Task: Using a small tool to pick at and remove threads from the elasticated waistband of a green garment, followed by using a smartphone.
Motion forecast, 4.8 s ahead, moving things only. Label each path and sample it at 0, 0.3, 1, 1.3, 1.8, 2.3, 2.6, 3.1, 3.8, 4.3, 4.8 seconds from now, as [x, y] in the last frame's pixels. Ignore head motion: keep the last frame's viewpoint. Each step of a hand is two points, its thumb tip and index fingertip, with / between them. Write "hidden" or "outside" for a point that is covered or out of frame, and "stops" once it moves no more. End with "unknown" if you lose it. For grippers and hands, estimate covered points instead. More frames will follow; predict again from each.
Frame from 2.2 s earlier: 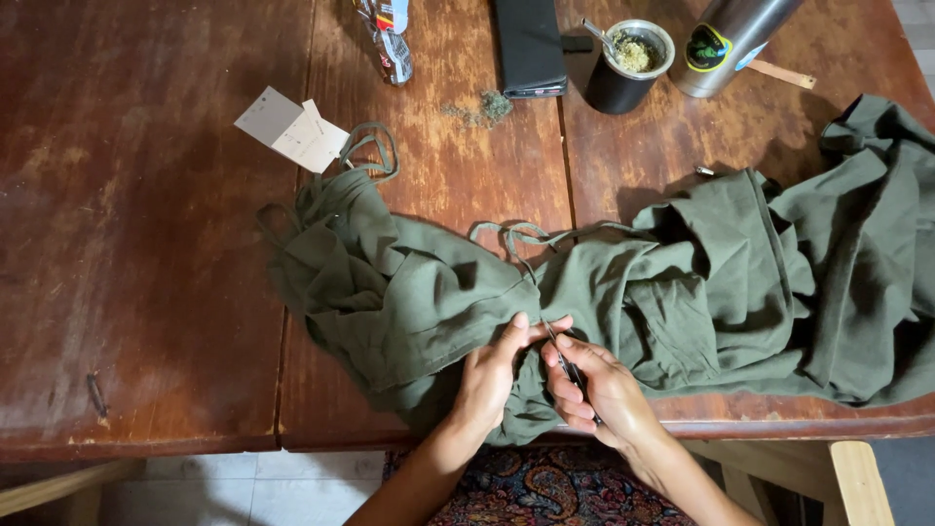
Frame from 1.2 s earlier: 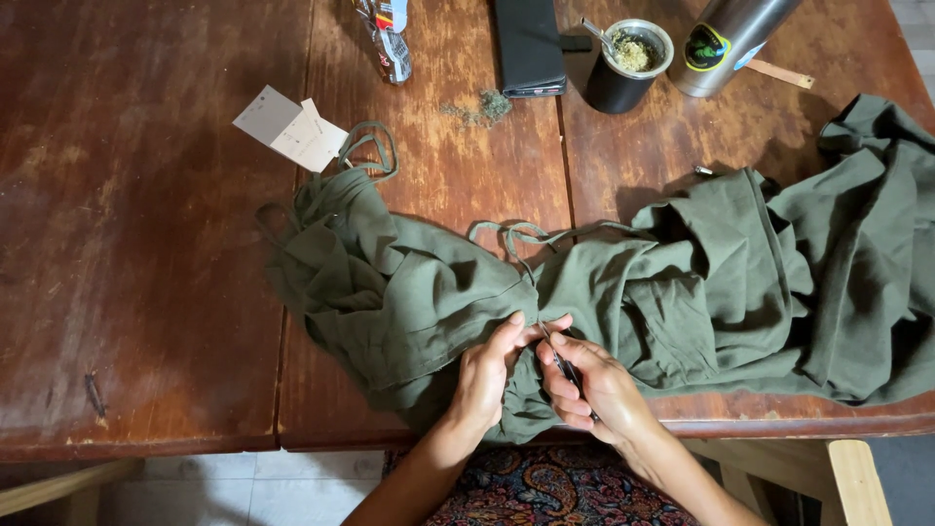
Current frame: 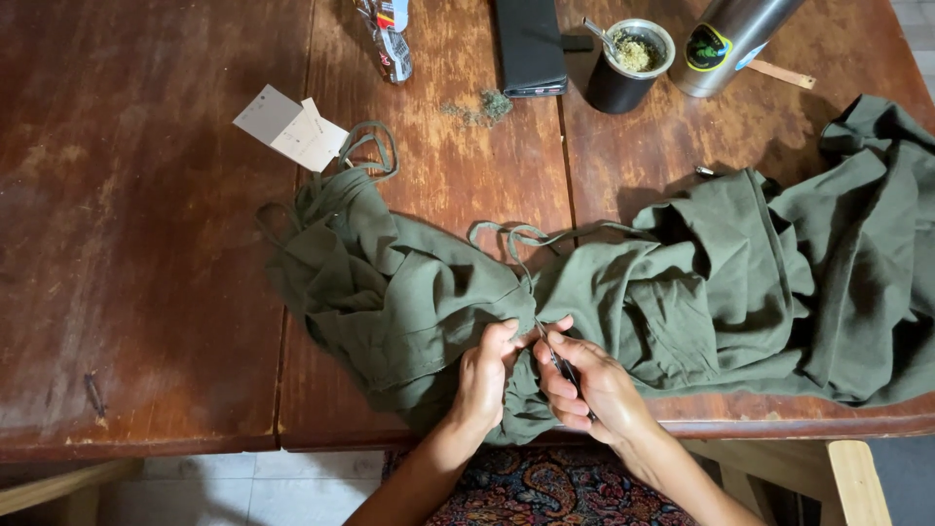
small metal thread snips: [562, 367] [563, 368] [564, 373] [561, 373] [560, 372] [604, 345] [642, 344] [634, 367] [608, 358] [558, 362] [557, 362]
left hand: [511, 326]/[541, 330] [513, 327]/[547, 328] [508, 327]/[558, 328] [507, 328]/[557, 329] [507, 328]/[549, 328] [527, 303]/[546, 335] [512, 307]/[513, 356] [527, 317]/[532, 347] [532, 321]/[560, 326] [531, 321]/[563, 337] [529, 322]/[564, 337]
right hand: [550, 335]/[542, 362] [551, 336]/[543, 364] [552, 341]/[545, 368] [549, 343]/[541, 370] [547, 342]/[542, 369] [571, 351]/[588, 330] [596, 347]/[595, 339] [592, 376]/[591, 369] [610, 355]/[570, 358] [560, 341]/[543, 366] [556, 340]/[541, 366]

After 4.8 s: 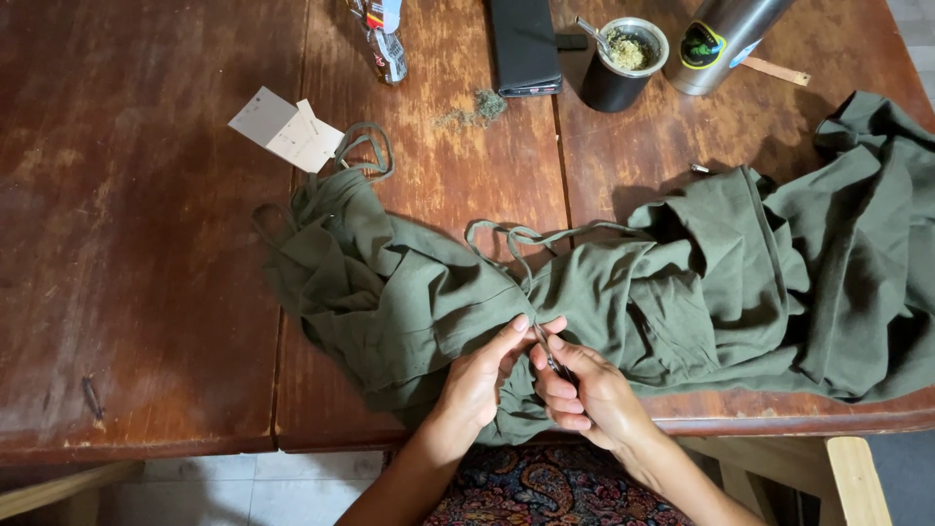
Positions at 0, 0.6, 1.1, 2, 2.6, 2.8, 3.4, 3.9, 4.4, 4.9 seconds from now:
left hand: [525, 320]/[560, 335] [528, 321]/[558, 332] [525, 321]/[561, 327] [523, 323]/[558, 324] [511, 322]/[557, 326] [512, 323]/[558, 327] [512, 321]/[559, 325] [501, 327]/[557, 327] [502, 330]/[537, 326] [503, 331]/[550, 324]

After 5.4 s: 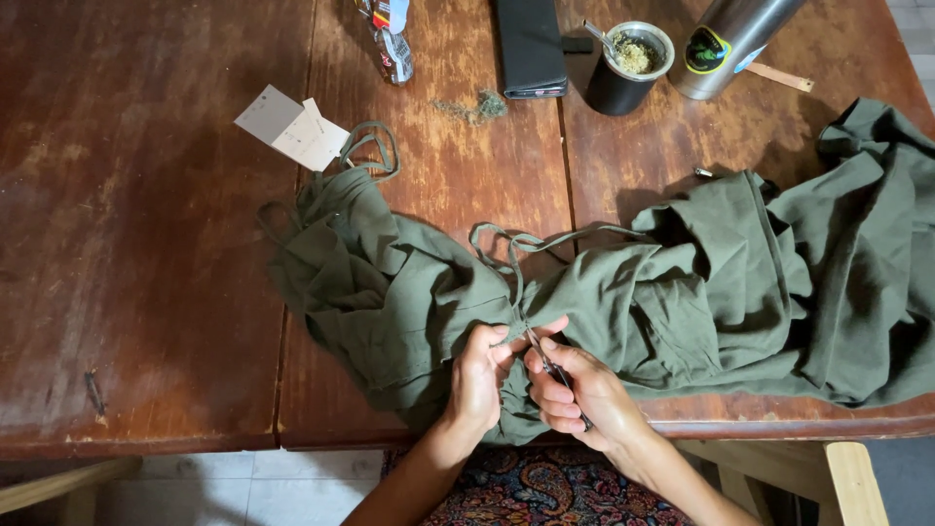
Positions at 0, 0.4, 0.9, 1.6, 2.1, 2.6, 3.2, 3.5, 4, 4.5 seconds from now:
small metal thread snips: [554, 371] [553, 369] [591, 339] [633, 367] [623, 378] [621, 380] [557, 366] stops
left hand: [502, 331]/[557, 325] [504, 331]/[556, 324] [493, 315]/[542, 337] [518, 313]/[539, 328] [515, 320]/[521, 330] [519, 321]/[538, 324] [525, 326]/[557, 334] stops
right hand: [543, 341]/[538, 371] [542, 339]/[540, 368] [565, 356]/[588, 325] [580, 384]/[589, 358] [597, 389]/[593, 380] [599, 397]/[600, 378] [556, 348]/[540, 372] stops

